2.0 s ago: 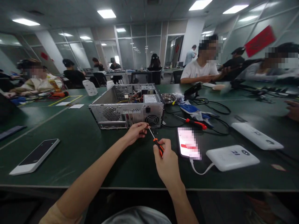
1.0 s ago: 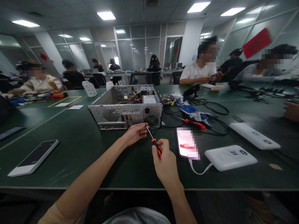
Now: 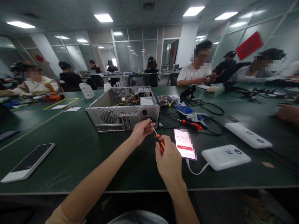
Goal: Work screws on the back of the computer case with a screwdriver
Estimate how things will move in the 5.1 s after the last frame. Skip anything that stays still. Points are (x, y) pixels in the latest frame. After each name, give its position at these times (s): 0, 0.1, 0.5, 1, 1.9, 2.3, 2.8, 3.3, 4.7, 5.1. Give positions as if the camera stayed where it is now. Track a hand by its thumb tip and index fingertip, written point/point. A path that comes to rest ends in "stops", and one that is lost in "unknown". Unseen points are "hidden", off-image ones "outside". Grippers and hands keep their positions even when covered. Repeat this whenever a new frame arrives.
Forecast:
orange and black screwdriver: (158, 138) (160, 137) (163, 131) (162, 131) (161, 127) (161, 128) (160, 133) (155, 130) (158, 125) (162, 127)
left hand: (150, 119)/(151, 122) (153, 117)/(153, 120) (160, 120)/(158, 115) (160, 120)/(156, 114) (160, 122)/(165, 122) (160, 123)/(163, 125) (163, 121)/(163, 126) (159, 122)/(161, 122) (159, 122)/(164, 123) (145, 111)/(145, 102)
right hand: (159, 143)/(158, 139) (160, 141)/(159, 137) (161, 134)/(162, 132) (160, 133)/(161, 130) (158, 128)/(160, 127) unknown

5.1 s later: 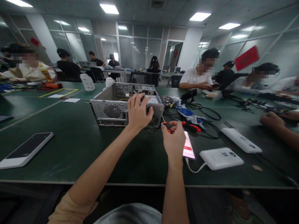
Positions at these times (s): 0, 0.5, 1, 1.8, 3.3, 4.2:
orange and black screwdriver: (166, 126) (164, 124) (165, 126) (166, 124) (163, 129) (167, 132)
left hand: (151, 109)/(151, 99) (157, 119)/(159, 123) (146, 110)/(139, 105) (145, 111)/(140, 104) (145, 111)/(141, 104) (163, 120)/(165, 117)
right hand: (164, 126)/(168, 124) (166, 123)/(165, 126) (162, 125)/(164, 127) (162, 123)/(167, 122) (163, 120)/(168, 121) (165, 126)/(168, 115)

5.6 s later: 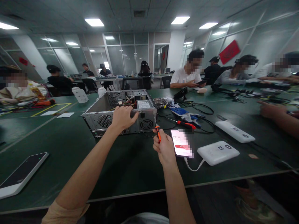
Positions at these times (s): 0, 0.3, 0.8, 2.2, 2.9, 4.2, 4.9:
left hand: (138, 113)/(132, 112) (138, 113)/(132, 113) (138, 112)/(132, 113) (139, 112)/(132, 112) (139, 111)/(132, 112) (138, 113)/(134, 110) (148, 131)/(150, 130)
right hand: (160, 128)/(153, 131) (157, 128)/(157, 128) (158, 127)/(161, 131) (157, 127)/(158, 126) (159, 128)/(163, 126) (158, 124)/(162, 129) (158, 128)/(160, 127)

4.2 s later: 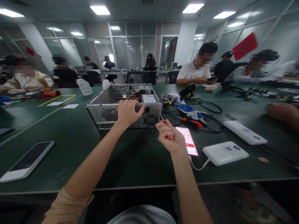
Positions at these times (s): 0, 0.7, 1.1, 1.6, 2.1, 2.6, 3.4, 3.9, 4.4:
left hand: (143, 107)/(139, 105) (152, 127)/(154, 126) (159, 114)/(164, 120) (163, 112)/(162, 116) (164, 112)/(163, 115) (162, 113)/(162, 116) (161, 112)/(161, 114) (161, 110)/(160, 117) (165, 115)/(163, 122)
right hand: (163, 120)/(167, 125) (163, 124)/(166, 124) (163, 123)/(165, 122) (164, 123)/(165, 121) (166, 128)/(163, 123) (167, 125)/(163, 127) (161, 125)/(162, 122) (162, 127)/(163, 127) (164, 126)/(169, 128)

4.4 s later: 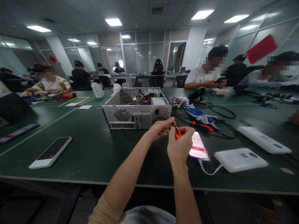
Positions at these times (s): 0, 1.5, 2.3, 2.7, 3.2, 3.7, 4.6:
left hand: (175, 117)/(173, 124) (174, 122)/(173, 123) (172, 122)/(174, 121) (175, 121)/(175, 124) (173, 123)/(175, 121) (172, 123)/(175, 121) (151, 106)/(152, 107)
right hand: (174, 128)/(179, 129) (173, 129)/(176, 128) (175, 128)/(176, 130) (174, 132)/(170, 131) (174, 129)/(175, 129) (171, 131)/(170, 126) unknown

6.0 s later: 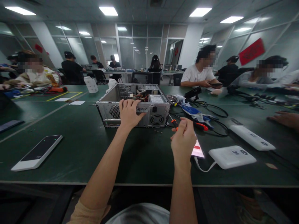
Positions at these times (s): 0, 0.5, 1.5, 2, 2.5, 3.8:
right hand: (181, 120)/(179, 119) (173, 126)/(172, 124) (172, 125)/(175, 121) (177, 123)/(175, 119) (175, 124)/(178, 121) (175, 125)/(174, 125)

